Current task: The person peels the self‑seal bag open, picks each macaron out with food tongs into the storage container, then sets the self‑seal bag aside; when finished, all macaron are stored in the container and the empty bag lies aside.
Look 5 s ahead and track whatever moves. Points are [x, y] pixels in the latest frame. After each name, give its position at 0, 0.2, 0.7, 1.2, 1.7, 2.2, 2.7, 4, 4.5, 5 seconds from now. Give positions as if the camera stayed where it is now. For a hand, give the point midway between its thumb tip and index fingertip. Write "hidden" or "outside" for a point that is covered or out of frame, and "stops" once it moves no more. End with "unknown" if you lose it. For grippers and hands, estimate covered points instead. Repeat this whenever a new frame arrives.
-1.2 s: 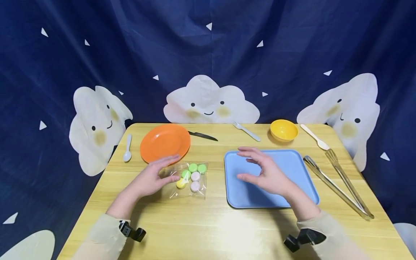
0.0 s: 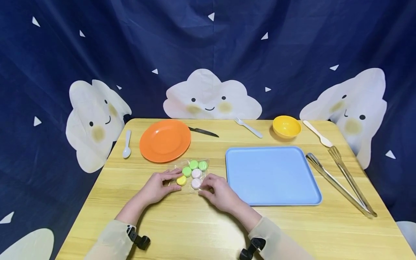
right hand: [198, 193] [198, 192] [206, 185] [204, 184] [206, 180] [210, 178] [211, 174] [218, 165] [213, 172] [251, 166]

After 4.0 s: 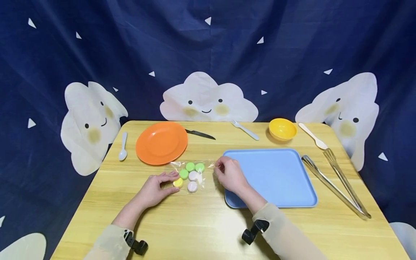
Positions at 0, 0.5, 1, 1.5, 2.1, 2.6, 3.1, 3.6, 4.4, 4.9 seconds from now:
metal food tongs: [338, 184] [338, 184] [338, 184] [338, 184] [338, 184] [346, 182] [345, 181] [341, 171] [301, 154] [277, 158]
left hand: [178, 184] [178, 180] [179, 182] [178, 181] [177, 175] [176, 176] [175, 174] stops
right hand: [215, 167] [210, 174] [248, 168] [298, 164] [343, 172] [349, 183] [343, 188] [343, 184] [304, 167] [284, 166]

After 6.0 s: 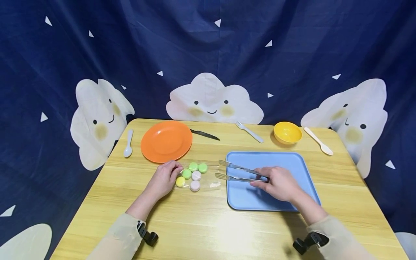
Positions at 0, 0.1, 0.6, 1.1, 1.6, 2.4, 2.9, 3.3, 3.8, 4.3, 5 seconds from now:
metal food tongs: [245, 174] [243, 174] [232, 174] [227, 170] [226, 171] [238, 172] [259, 167] [271, 167] [273, 168] [271, 166] [254, 170]
green macaron: [203, 168] [203, 168] [203, 168] [203, 168] [202, 169] [214, 169] [234, 162] [248, 161] stops
right hand: [251, 180] [249, 181] [238, 177] [232, 173] [231, 173] [246, 176] [266, 172] [281, 173] [282, 173] [280, 177] [263, 178]

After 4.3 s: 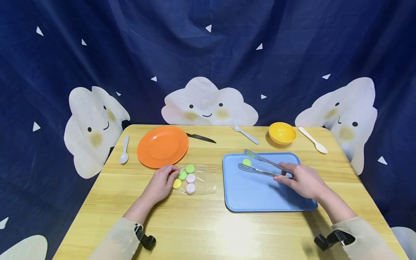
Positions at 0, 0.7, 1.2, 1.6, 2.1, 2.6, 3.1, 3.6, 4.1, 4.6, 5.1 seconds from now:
metal food tongs: [266, 167] [250, 171] [238, 178] [225, 177] [215, 177] [214, 177] [217, 178] [234, 177] [257, 170] [277, 168] [287, 169]
pale pink macaron: [190, 178] [190, 178] [190, 178] [190, 178] [190, 178] [191, 180] [193, 181] [211, 176] [234, 166] [254, 162] [264, 162]
right hand: [276, 177] [259, 178] [244, 182] [230, 181] [220, 180] [220, 181] [223, 182] [242, 180] [266, 176] [286, 175] [297, 175]

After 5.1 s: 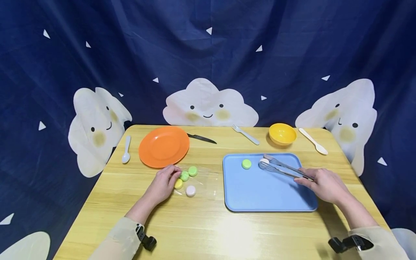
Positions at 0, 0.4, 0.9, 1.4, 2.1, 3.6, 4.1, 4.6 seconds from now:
metal food tongs: [287, 169] [287, 168] [273, 170] [248, 182] [224, 180] [217, 186] [239, 181] [269, 173]
pale pink macaron: [190, 191] [190, 191] [190, 191] [190, 191] [190, 191] [194, 186] [216, 177] [243, 167]
right hand: [297, 176] [297, 174] [282, 178] [256, 187] [230, 185] [225, 190] [248, 185] [279, 183]

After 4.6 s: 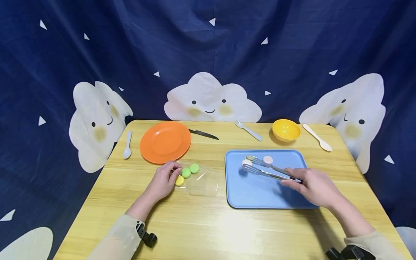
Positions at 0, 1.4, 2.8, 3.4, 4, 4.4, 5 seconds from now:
metal food tongs: [272, 170] [310, 170] [236, 181] [218, 175] [214, 170] [218, 171] [246, 176]
pale pink macaron: [246, 165] [284, 160] stops
green macaron: [194, 168] [194, 168] [194, 168] [194, 168] [192, 166] [196, 168] [221, 171]
right hand: [283, 181] [319, 176] [243, 184] [225, 179] [222, 175] [226, 176] [255, 182]

